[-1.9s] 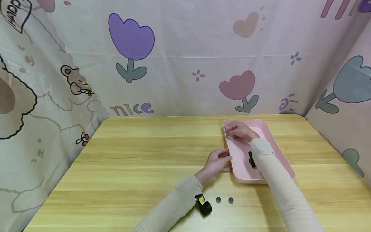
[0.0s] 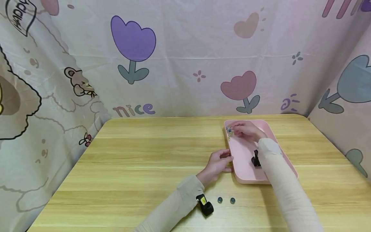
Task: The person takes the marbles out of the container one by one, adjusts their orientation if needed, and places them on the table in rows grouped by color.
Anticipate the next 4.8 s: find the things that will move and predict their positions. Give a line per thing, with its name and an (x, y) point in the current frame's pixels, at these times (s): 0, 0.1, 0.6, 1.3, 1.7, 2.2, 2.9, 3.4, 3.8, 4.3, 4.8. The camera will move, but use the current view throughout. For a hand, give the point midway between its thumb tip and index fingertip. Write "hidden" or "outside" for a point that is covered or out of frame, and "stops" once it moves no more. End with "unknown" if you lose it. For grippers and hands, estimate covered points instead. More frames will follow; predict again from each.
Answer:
dark blue-green glass marble: (232, 128) (232, 127) (232, 124) (232, 126) (234, 128) (234, 135) (235, 150) (236, 158) (239, 164) (245, 169) (246, 182)
right hand: (229, 129) (229, 128) (229, 124) (230, 127) (232, 130) (233, 137) (232, 152) (234, 159) (238, 165) (244, 171) (245, 184)

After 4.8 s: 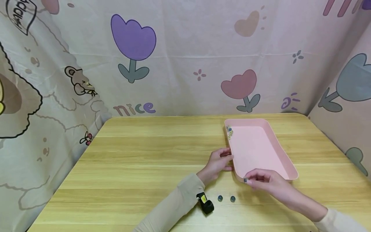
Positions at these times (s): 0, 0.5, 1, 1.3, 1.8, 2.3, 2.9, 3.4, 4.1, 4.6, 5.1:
dark blue-green glass marble: (246, 180) (247, 186) (246, 192) (247, 193) (245, 195) (245, 198) stops
right hand: (245, 182) (246, 188) (245, 195) (245, 195) (244, 198) (244, 201) (244, 202) (244, 202) (246, 202) (250, 195) (250, 179)

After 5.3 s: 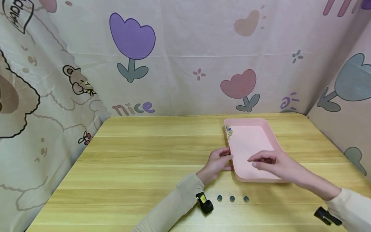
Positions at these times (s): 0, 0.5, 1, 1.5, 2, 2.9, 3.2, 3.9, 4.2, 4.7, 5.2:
right hand: (249, 163) (246, 139) (242, 124) (236, 121) (232, 121) (229, 126) (229, 127) (228, 128) (228, 128) (227, 130) (226, 132)

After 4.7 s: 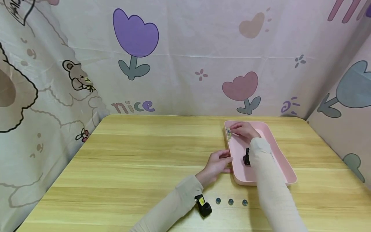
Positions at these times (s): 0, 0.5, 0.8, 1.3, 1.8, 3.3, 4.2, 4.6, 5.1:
blue glass marble: (229, 131) (229, 131) (229, 131) (230, 131) (231, 129) (233, 127) (232, 134) (234, 143) (242, 156)
right hand: (227, 131) (226, 133) (226, 133) (227, 132) (228, 130) (230, 128) (230, 137) (232, 146) (240, 158)

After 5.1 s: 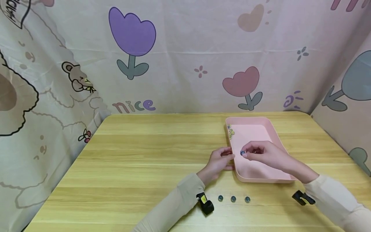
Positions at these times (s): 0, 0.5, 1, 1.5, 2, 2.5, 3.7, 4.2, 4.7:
blue glass marble: (243, 153) (252, 164) (258, 177) (258, 182) (259, 187) (261, 194) (259, 199) stops
right hand: (241, 156) (251, 168) (258, 180) (257, 186) (259, 190) (261, 197) (258, 203) stops

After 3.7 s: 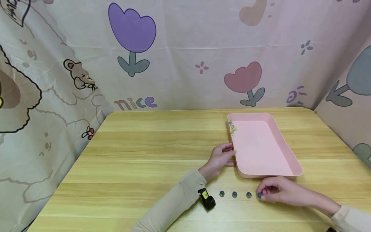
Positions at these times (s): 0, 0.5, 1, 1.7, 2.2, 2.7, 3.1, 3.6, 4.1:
right hand: (259, 200) (257, 200) (257, 200) (259, 199) (259, 198) (260, 197) (260, 196) (263, 197) (269, 166)

